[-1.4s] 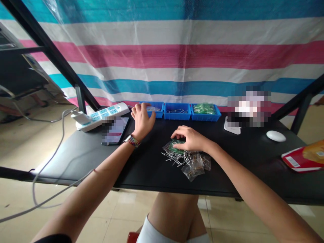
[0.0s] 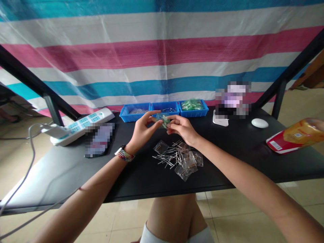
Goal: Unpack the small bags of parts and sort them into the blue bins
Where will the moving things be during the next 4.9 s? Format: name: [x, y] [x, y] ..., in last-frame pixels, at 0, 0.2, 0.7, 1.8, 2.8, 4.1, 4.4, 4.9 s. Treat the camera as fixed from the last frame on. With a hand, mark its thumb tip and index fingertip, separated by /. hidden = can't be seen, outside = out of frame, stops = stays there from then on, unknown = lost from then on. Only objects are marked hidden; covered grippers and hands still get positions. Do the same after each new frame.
small clear bag of parts: [161, 147] [161, 147] [161, 147] [161, 147] [167, 123] hidden hidden hidden
small clear bag of parts: hidden hidden hidden hidden [185, 147] [185, 146] [188, 144] [181, 136]
left hand: [162, 121]/[161, 113] [157, 122]/[164, 111] [162, 122]/[162, 122] [158, 121]/[159, 120] [164, 125]/[167, 124] [134, 108]/[132, 104] [143, 114]/[143, 110] [151, 117]/[151, 111]
right hand: [167, 125]/[166, 119] [169, 123]/[169, 114] [163, 126]/[167, 128] [167, 143]/[160, 149] [169, 119]/[167, 120] [185, 150]/[187, 141] [187, 146]/[188, 141] [183, 134]/[185, 131]

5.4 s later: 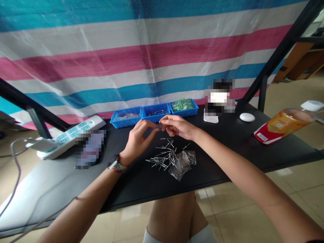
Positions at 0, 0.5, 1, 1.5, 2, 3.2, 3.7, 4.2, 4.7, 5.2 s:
small clear bag of parts: [158, 126] [157, 126] [134, 114] hidden hidden hidden hidden hidden hidden hidden
small clear bag of parts: [183, 161] [183, 161] [183, 161] [180, 163] [166, 131] [146, 119] hidden hidden hidden hidden
small clear bag of parts: hidden hidden hidden hidden [182, 159] [182, 159] [181, 160] [180, 155] [165, 134] [158, 126]
left hand: [157, 130]/[157, 130] [152, 130]/[156, 119] [132, 115]/[132, 113] [129, 119]/[128, 114] [158, 133]/[161, 122] [146, 121]/[147, 122] [119, 113]/[116, 112] [132, 117]/[128, 111] [155, 133]/[158, 120] [156, 128]/[154, 131]
right hand: [160, 122]/[160, 123] [161, 125]/[159, 118] [162, 143]/[160, 135] [185, 167]/[184, 164] [166, 129]/[170, 127] [163, 129]/[162, 121] [186, 166]/[184, 152] [187, 160]/[189, 152] [165, 134]/[170, 131] [161, 133]/[160, 128]

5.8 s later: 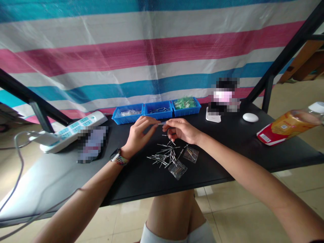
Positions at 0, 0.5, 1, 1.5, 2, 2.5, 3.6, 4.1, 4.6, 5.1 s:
small clear bag of parts: [162, 124] [127, 114] hidden hidden hidden hidden hidden hidden hidden hidden
small clear bag of parts: [191, 155] [191, 155] [193, 154] [192, 151] [157, 122] [158, 122] [122, 115] hidden hidden hidden
small clear bag of parts: [178, 170] [178, 170] [178, 170] [178, 170] [178, 170] [178, 170] [174, 172] [181, 181] [162, 125] [161, 125]
left hand: [157, 126]/[160, 124] [123, 108]/[119, 108] [125, 114]/[119, 109] [133, 117]/[129, 109] [152, 126]/[156, 122] [154, 127]/[156, 115] [117, 107]/[115, 110] [126, 113]/[120, 110] [158, 129]/[163, 121] [159, 128]/[159, 128]
right hand: [166, 123]/[164, 127] [169, 124]/[166, 127] [189, 153]/[190, 154] [201, 150]/[196, 154] [156, 120]/[154, 118] [160, 118]/[164, 122] [177, 189]/[177, 184] [188, 186]/[188, 194] [163, 120]/[165, 119] [161, 126]/[164, 128]

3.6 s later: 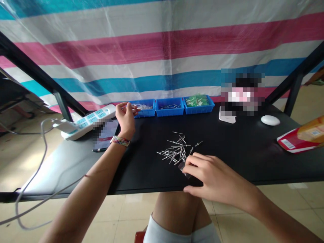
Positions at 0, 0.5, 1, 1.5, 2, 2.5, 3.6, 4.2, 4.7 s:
small clear bag of parts: [184, 169] [192, 179] [174, 121] [173, 120] [175, 122] [173, 123] [137, 108] hidden hidden
pile of metal pins: [173, 153] [173, 153] [173, 153] [173, 153] [173, 153] [173, 153] [173, 153] [181, 155] [179, 147]
thin metal pin: hidden hidden hidden hidden hidden hidden [181, 130] [181, 119] [185, 116]
left hand: [131, 101]/[128, 103] [138, 107]/[133, 103] [170, 125]/[175, 117] [171, 123]/[171, 123] [172, 124]/[174, 123] [167, 121]/[173, 113] [142, 108]/[142, 107] [194, 176]/[207, 156] [191, 147]/[199, 144]
right hand: [187, 187]/[187, 181] [200, 185]/[199, 193] [176, 116]/[178, 115] [174, 122]/[176, 124] [178, 117]/[176, 124] [176, 119]/[178, 122] [184, 126]/[179, 129] [185, 120]/[183, 123] [187, 116]/[185, 119]

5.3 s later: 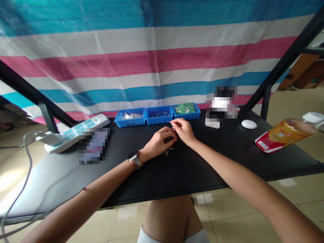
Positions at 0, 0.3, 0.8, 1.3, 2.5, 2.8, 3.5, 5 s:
thin metal pin: [171, 122] [167, 123] [163, 125] [163, 122] [161, 118] [167, 115] hidden hidden
thin metal pin: hidden hidden hidden hidden hidden hidden [161, 131] [163, 123]
left hand: [176, 139]/[177, 140] [166, 127]/[167, 127] [163, 123]/[161, 129] [161, 120]/[160, 127] [154, 116]/[158, 127] [155, 116]/[158, 128] [156, 116]/[158, 128] [159, 123]/[158, 126]
right hand: [172, 123]/[170, 123] [167, 123]/[166, 123] [163, 123]/[166, 124] [163, 121]/[165, 123] [166, 118]/[168, 119] [170, 114]/[169, 116] [163, 131]/[160, 132] [165, 120]/[167, 123]

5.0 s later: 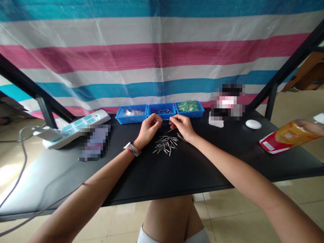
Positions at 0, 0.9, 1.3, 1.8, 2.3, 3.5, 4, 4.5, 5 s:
thin metal pin: [166, 121] [165, 110] hidden hidden hidden hidden hidden hidden hidden
thin metal pin: hidden [168, 132] [168, 132] [166, 122] [165, 121] [165, 111] hidden hidden hidden
thin metal pin: hidden hidden hidden hidden hidden hidden hidden [166, 135] [165, 124]
right hand: [168, 117]/[170, 121] [171, 112]/[170, 109] [172, 132]/[170, 132] [168, 121]/[170, 120] [167, 122]/[171, 121] [170, 112]/[170, 110] [167, 136]/[165, 138] [166, 135]/[166, 137] [166, 123]/[167, 121]

